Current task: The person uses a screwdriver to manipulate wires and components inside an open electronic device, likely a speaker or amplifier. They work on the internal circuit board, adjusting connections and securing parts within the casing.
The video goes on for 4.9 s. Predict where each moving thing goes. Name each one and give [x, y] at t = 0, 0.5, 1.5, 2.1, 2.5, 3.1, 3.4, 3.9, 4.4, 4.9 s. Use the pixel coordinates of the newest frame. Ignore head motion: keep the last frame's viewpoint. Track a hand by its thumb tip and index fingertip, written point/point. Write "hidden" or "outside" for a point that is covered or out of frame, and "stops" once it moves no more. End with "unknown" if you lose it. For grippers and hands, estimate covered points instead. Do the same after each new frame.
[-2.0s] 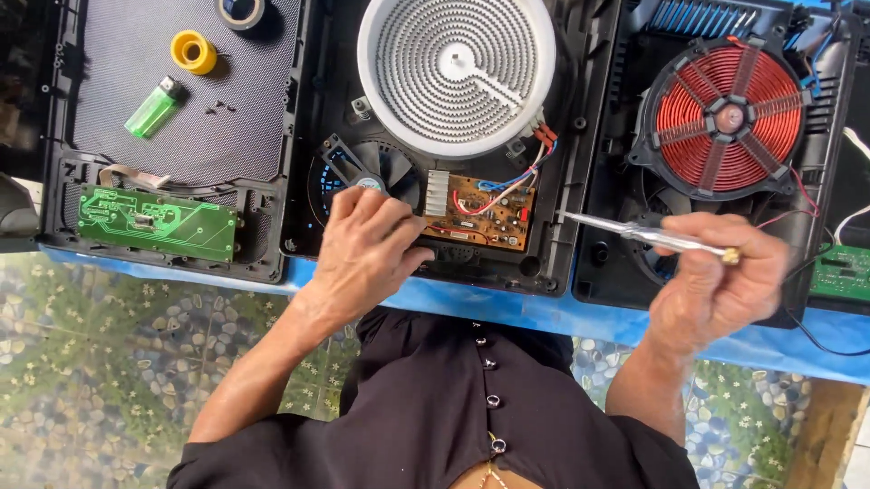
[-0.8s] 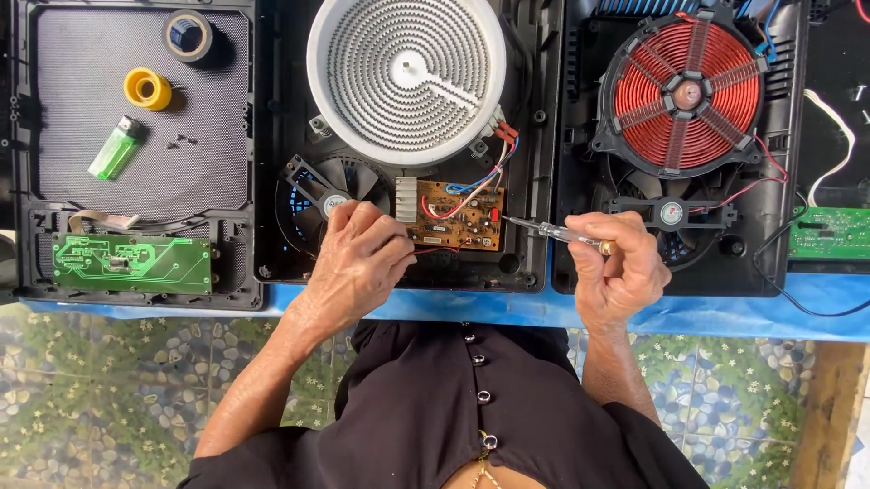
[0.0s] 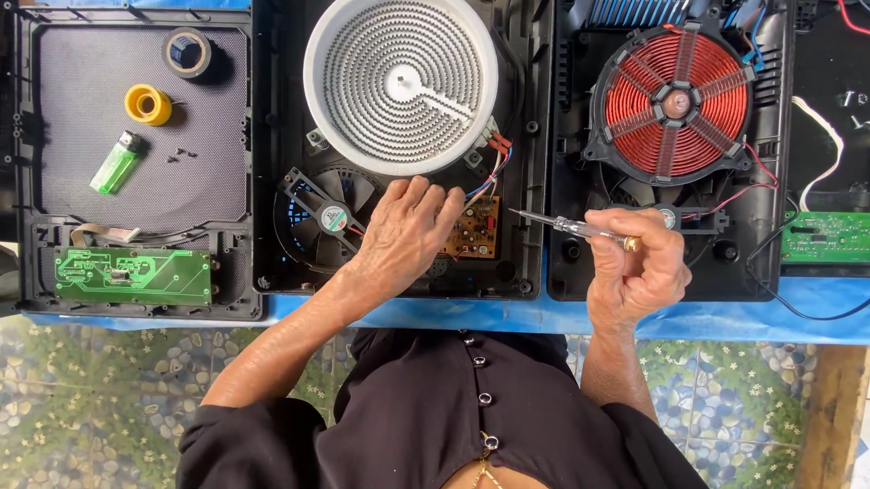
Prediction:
clear tester screwdriver with brass cap: [571, 227] [574, 213] [577, 204] [577, 219] [575, 222] [588, 224] [575, 225] [426, 273] [402, 267] [381, 263]
left hand: [444, 220]/[453, 202] [448, 232]/[452, 202] [450, 202]/[455, 210] [316, 220]/[322, 202] [332, 228]/[352, 225] [339, 240]/[346, 211] [329, 229]/[337, 203] [355, 240]/[362, 239] [385, 263]/[381, 256] [392, 274]/[395, 262]
right hand: [593, 229]/[609, 221] [607, 216]/[621, 210] [620, 208]/[636, 200] [624, 220]/[636, 213] [625, 227]/[640, 216] [640, 228]/[652, 219] [629, 228]/[643, 218] [444, 288]/[454, 266] [402, 274]/[409, 254] [377, 270]/[370, 252]

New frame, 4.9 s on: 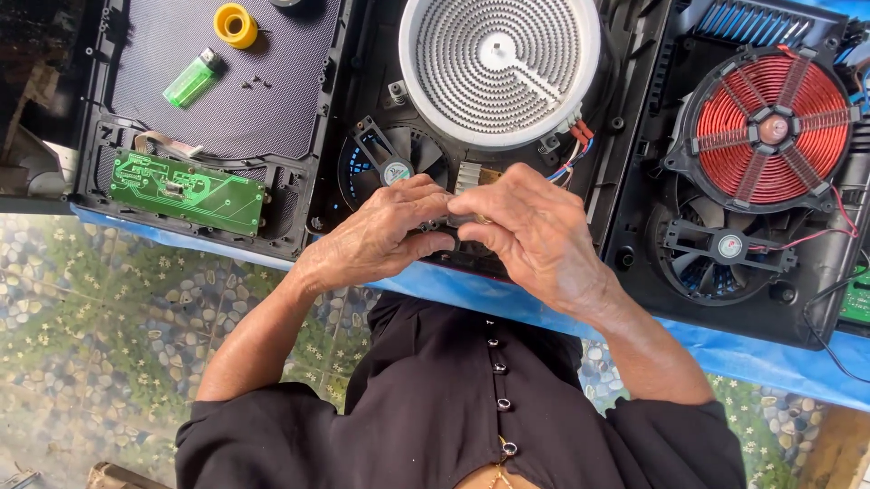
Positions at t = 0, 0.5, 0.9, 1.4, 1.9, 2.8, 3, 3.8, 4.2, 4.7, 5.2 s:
clear tester screwdriver with brass cap: [459, 220] [428, 217] [428, 215] [436, 190] [425, 213] [425, 200] [426, 198] [453, 211] [514, 233] [692, 232] [855, 268]
left hand: [455, 239]/[459, 228] [440, 236]/[430, 225] [446, 220]/[414, 219] [455, 203]/[432, 192] [416, 209]/[396, 222] [441, 203]/[418, 219] [438, 199]/[413, 216] [432, 214]/[425, 219] [422, 207]/[427, 218] [267, 99]/[270, 112] [233, 103]/[239, 100]
right hand: [454, 227]/[451, 207] [412, 226]/[420, 190] [409, 228]/[399, 211] [415, 201]/[424, 186] [409, 213]/[407, 204] [420, 217]/[428, 190] [412, 213]/[428, 185] [424, 219]/[420, 203] [517, 257]/[523, 224] [735, 253]/[745, 235] outside

